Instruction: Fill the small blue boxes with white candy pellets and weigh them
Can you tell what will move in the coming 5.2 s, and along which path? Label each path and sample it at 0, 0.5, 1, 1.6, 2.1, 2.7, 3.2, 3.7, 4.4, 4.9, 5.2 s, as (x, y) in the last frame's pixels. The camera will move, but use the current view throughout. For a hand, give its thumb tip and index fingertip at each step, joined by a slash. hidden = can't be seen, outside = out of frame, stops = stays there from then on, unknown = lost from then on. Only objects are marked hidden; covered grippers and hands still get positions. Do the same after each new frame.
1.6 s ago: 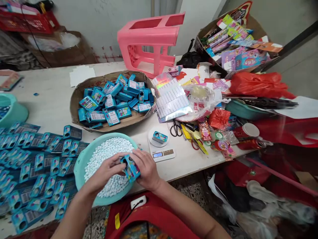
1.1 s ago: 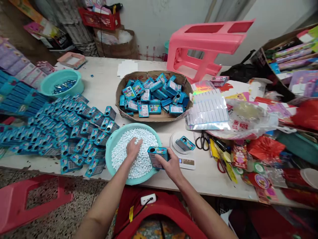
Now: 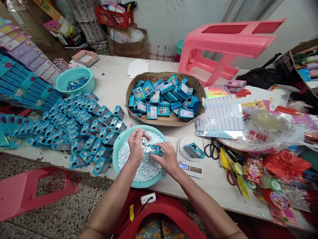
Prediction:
small blue candy box: (156, 151) (155, 149) (160, 147) (156, 153) (155, 150) (151, 153) (153, 155) (160, 153) (152, 154) (157, 159) (214, 174)
left hand: (142, 130)/(144, 134) (142, 129)/(147, 137) (152, 141)/(152, 138) (141, 136)/(142, 139) (143, 132)/(144, 137) (142, 135)/(143, 137) (137, 135)/(139, 137) (150, 141)/(148, 145) (140, 132)/(141, 138) (149, 141)/(148, 140) (189, 148)/(193, 141)
right hand: (150, 154)/(152, 146) (151, 152)/(153, 145) (158, 152)/(161, 143) (153, 156)/(155, 147) (150, 156)/(153, 147) (147, 156)/(150, 147) (151, 158)/(155, 148) (160, 158)/(164, 149) (148, 157)/(151, 148) (161, 165)/(163, 154) (219, 180)/(224, 172)

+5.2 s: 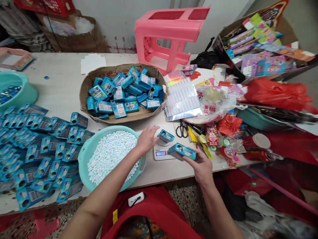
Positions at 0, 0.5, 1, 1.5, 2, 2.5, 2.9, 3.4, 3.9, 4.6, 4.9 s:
small blue candy box: (165, 137) (147, 138) (138, 150) (141, 152) (198, 163) (187, 169) (182, 159) (169, 134) stops
small blue candy box: (182, 152) (168, 134) (167, 133) (167, 133) (167, 133) (167, 133) (167, 132) (142, 144) (169, 173) (175, 172) (178, 175)
left hand: (156, 137)/(159, 129) (146, 140)/(143, 133) (113, 141)/(125, 139) (127, 142)/(129, 145) (124, 149)/(121, 152) (159, 137)/(155, 140) (168, 134)/(166, 133) (142, 150)/(142, 149) (169, 178)/(170, 181) (163, 136)/(165, 136) (165, 130)/(169, 128)
right hand: (182, 157)/(186, 148) (169, 136)/(173, 130) (136, 158)/(138, 148) (138, 158)/(140, 150) (199, 168)/(200, 162) (191, 175)/(192, 168) (185, 163)/(186, 158) (171, 139)/(177, 132) (169, 181)/(170, 173) (177, 178)/(178, 174) (182, 180)/(182, 177)

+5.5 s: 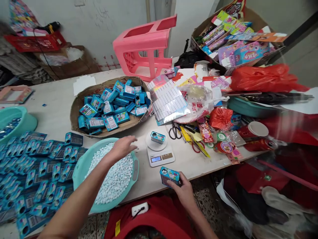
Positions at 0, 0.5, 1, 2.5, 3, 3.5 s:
small blue candy box: (158, 137) (103, 129) (62, 134) (65, 136) stops
small blue candy box: (170, 176) (163, 169) (130, 153) (156, 142) stops
left hand: (137, 147)/(139, 142) (98, 134)/(92, 126) (60, 133)/(56, 132) (107, 161)/(108, 162) (108, 163)/(108, 163) (104, 164)/(105, 164)
right hand: (168, 180)/(170, 176) (154, 173)/(160, 166) (117, 156)/(120, 150) (165, 150)/(169, 142) (182, 168)/(185, 164) (167, 176)/(170, 171)

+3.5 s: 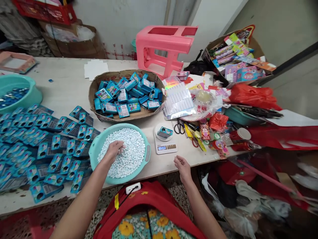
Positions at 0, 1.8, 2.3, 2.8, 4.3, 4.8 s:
small blue candy box: (78, 113) (78, 113) (78, 113) (78, 113) (78, 113) (71, 114)
small blue candy box: (165, 133) (65, 112) (63, 116) (63, 116) (73, 111) (63, 111)
bunch of small blue candy boxes: (63, 161) (63, 161) (63, 161) (58, 168) (54, 151) (51, 151)
left hand: (125, 142)/(124, 143) (66, 111)/(62, 109) (34, 220)/(5, 223) (56, 187)/(28, 186) (72, 115)/(73, 106) (65, 114)/(64, 106)

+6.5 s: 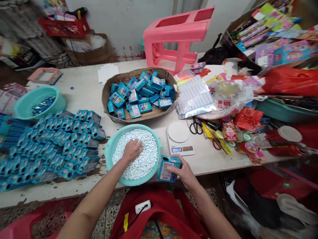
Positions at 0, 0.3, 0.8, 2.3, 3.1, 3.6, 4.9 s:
small blue candy box: (169, 169) (153, 153) (141, 152) (141, 151) (151, 150) (142, 153) (140, 148)
left hand: (143, 146)/(143, 146) (132, 137)/(133, 140) (118, 134)/(120, 139) (124, 132)/(127, 136) (136, 140)/(134, 143) (125, 134)/(126, 136) (128, 130)/(128, 134)
right hand: (168, 167)/(170, 159) (147, 157)/(151, 150) (129, 156)/(131, 149) (132, 155)/(134, 147) (144, 153)/(147, 145) (135, 154)/(137, 147) (134, 152)/(137, 144)

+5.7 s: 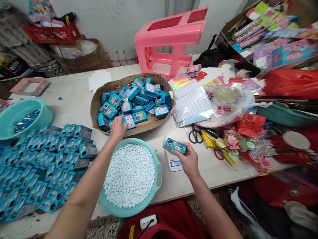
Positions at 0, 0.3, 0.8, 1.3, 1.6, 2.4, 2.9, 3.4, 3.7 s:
small blue candy box: (175, 146) (183, 142) stops
small blue candy box: (129, 121) (130, 121) (137, 153) (132, 177) (142, 178) (137, 198) (125, 205) (124, 198) (119, 193)
left hand: (126, 125)/(124, 118) (130, 122)/(126, 117) (134, 153)/(128, 141) (128, 170)/(130, 165) (129, 175)/(132, 167) (123, 165)/(126, 168) (115, 173)/(116, 173) (117, 168)/(118, 171) (113, 165)/(115, 169)
right hand: (172, 151)/(178, 144) (182, 143)/(187, 138) (154, 164)/(161, 148) (136, 199)/(153, 165) (146, 184)/(151, 172) (140, 193)/(146, 180) (127, 197)/(132, 186) (126, 192)/(130, 182) (124, 188)/(127, 178)

